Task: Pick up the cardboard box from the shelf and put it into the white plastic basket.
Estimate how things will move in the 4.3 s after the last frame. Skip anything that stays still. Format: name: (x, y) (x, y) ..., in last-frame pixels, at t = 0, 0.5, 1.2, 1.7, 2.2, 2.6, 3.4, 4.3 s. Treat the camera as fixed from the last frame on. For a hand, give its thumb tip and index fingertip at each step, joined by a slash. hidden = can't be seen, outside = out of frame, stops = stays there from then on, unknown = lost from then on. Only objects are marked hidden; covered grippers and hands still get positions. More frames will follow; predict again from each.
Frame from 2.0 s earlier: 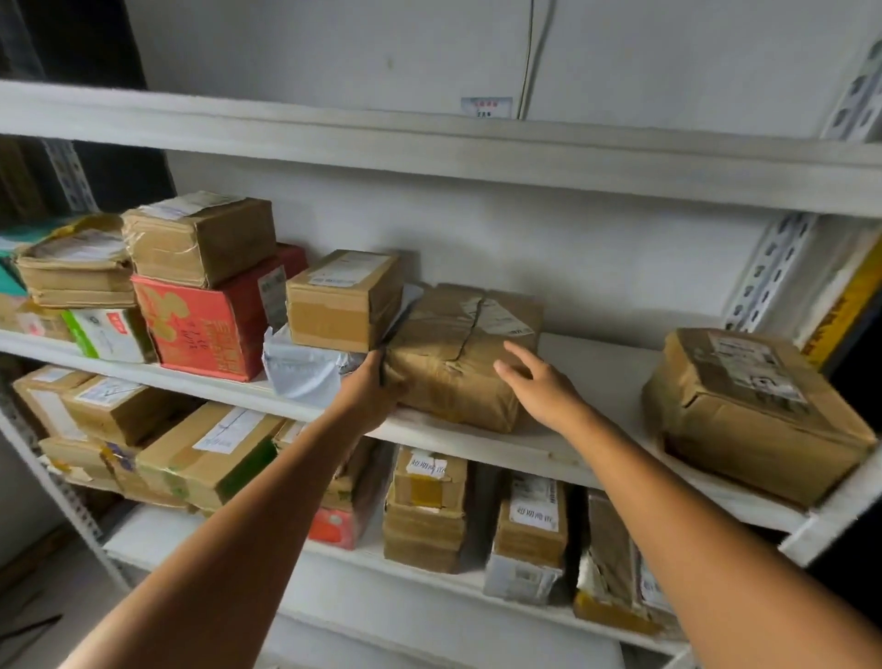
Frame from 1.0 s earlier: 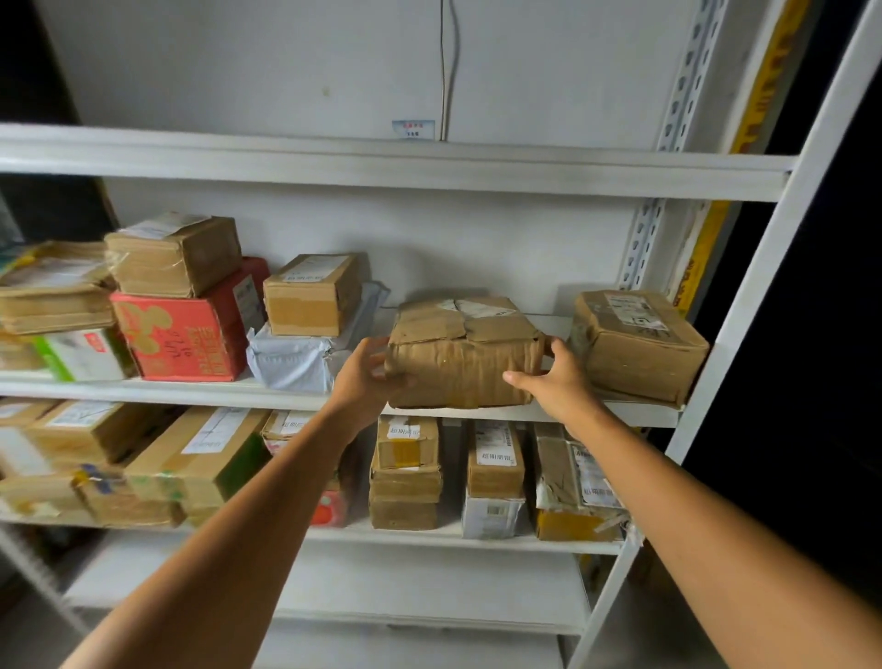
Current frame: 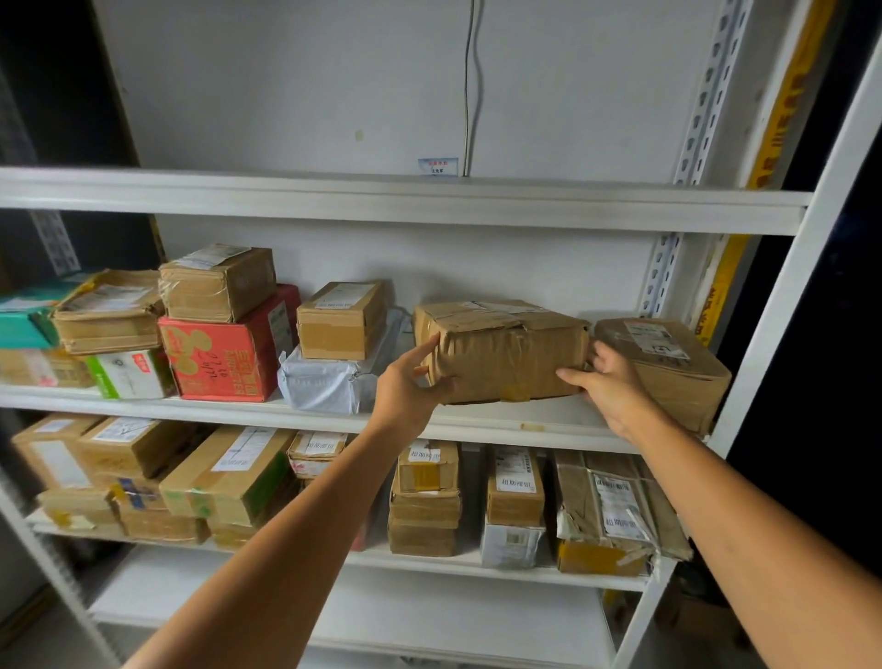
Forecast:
large crumpled cardboard box: (500, 350) (488, 349) (476, 333) (539, 323) (690, 316) (703, 319) (682, 327) hidden
left hand: (457, 383)/(437, 332) (442, 381)/(432, 332) (417, 366)/(404, 329) (483, 359)/(464, 327) (614, 348)/(599, 308) (626, 349)/(614, 309) (417, 387)/(411, 368) (320, 304)/(308, 306)
right hand: (555, 374)/(566, 345) (534, 365)/(546, 341) (502, 375)/(530, 349) (576, 361)/(596, 339) (726, 362)/(760, 335) (730, 370)/(753, 346) (533, 397)/(550, 380) (353, 298)/(359, 307)

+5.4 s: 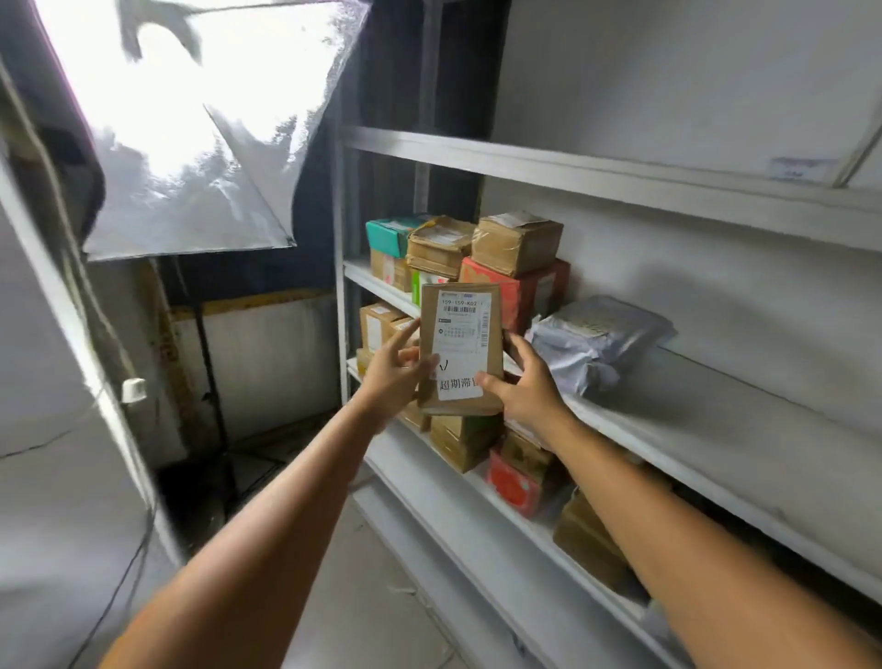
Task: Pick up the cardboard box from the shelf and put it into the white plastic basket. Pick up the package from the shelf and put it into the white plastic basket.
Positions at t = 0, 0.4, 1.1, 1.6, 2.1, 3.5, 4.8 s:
small neat cardboard box with white label: (460, 348) (239, 412) outside hidden hidden hidden hidden
left hand: (437, 358)/(419, 320) (221, 436)/(171, 403) outside unknown
right hand: (476, 375)/(499, 331) (271, 423)/(272, 374) outside unknown

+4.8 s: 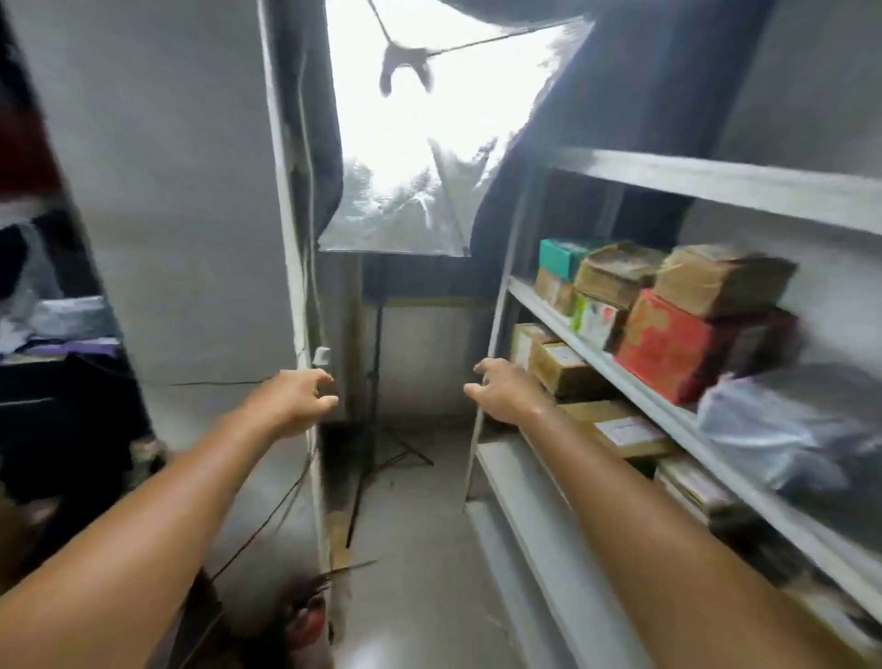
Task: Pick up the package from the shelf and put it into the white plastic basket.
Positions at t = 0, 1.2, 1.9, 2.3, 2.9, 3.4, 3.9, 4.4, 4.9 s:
grey plastic mailer package: (792, 428) (813, 409) (784, 412) (772, 438) (704, 466) (505, 440) (367, 475) outside outside
left hand: (336, 398)/(331, 383) (758, 386)/(737, 380) (731, 412)/(737, 394) (722, 435)/(730, 432) (653, 475)/(646, 456) (473, 467)/(467, 435) (337, 521)/(303, 492) outside outside
right hand: (464, 384)/(473, 370) (853, 419)/(870, 434) (824, 431)/(881, 431) (786, 483)/(818, 471) (716, 515)/(740, 487) (524, 479)/(540, 448) (384, 504)/(384, 461) outside/(267, 660) outside

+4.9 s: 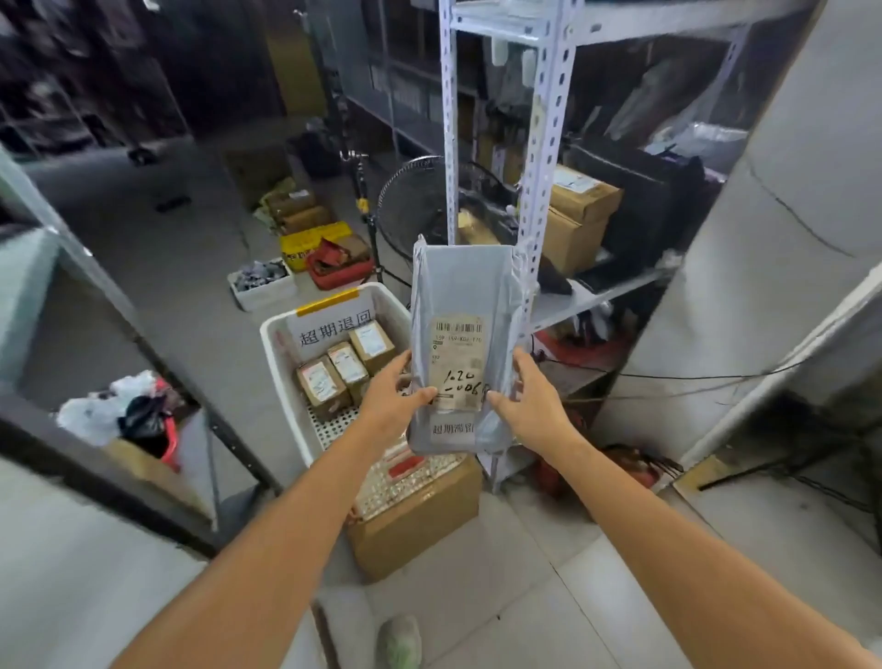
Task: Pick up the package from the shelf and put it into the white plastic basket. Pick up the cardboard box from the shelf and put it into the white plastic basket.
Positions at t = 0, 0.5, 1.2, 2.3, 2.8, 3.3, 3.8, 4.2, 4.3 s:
grey plastic mailer package: (464, 348) (320, 320) (311, 350) (313, 366) (302, 345) (302, 345) (302, 345) hidden hidden
left hand: (437, 389)/(420, 349) (313, 355)/(299, 331) (309, 372)/(292, 363) (303, 378)/(296, 375) (294, 305)/(293, 298) (329, 256)/(330, 249) (531, 258)/(535, 245) (768, 271)/(778, 255) (821, 279)/(833, 265)
right hand: (487, 392)/(506, 345) (346, 342)/(340, 317) (330, 356)/(325, 343) (332, 360)/(334, 352) (352, 287)/(358, 285) (400, 260)/(409, 249) (653, 297)/(666, 284) outside outside

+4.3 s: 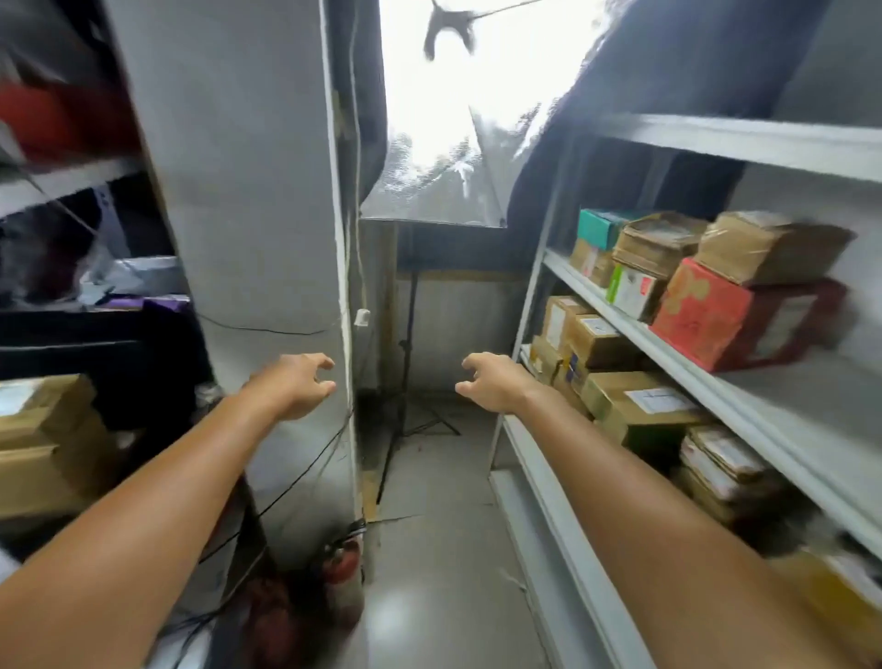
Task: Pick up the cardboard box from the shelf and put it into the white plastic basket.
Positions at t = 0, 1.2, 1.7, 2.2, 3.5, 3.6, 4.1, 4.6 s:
small worn taped cardboard box: (769, 248) (758, 227) (740, 224) (737, 217) (493, 274) (477, 284) (414, 393) outside
left hand: (336, 379)/(333, 361) (657, 271)/(660, 255) (719, 243)/(728, 227) (705, 251)/(726, 210) (480, 278)/(485, 272) (463, 289)/(465, 279) (378, 408)/(348, 393) outside
right hand: (456, 383)/(463, 366) (774, 260)/(796, 261) (781, 221)/(783, 236) (767, 225)/(776, 219) (510, 291)/(524, 270) (491, 301)/(503, 278) (417, 398)/(406, 370) (221, 662)/(193, 621)

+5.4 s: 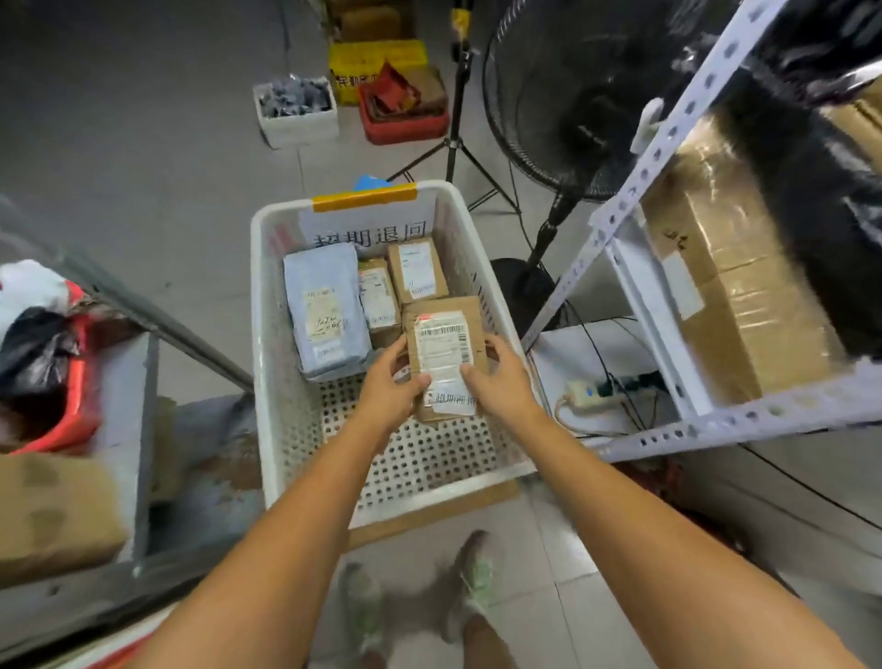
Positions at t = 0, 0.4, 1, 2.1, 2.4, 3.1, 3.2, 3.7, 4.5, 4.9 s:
left hand: (426, 377)/(412, 331) (427, 382)/(412, 356) (427, 374)/(414, 350) (425, 229)/(425, 204) outside/(878, 351) unknown
right hand: (466, 367)/(473, 338) (456, 377)/(454, 352) (451, 362)/(453, 344) (639, 332)/(650, 321) outside unknown

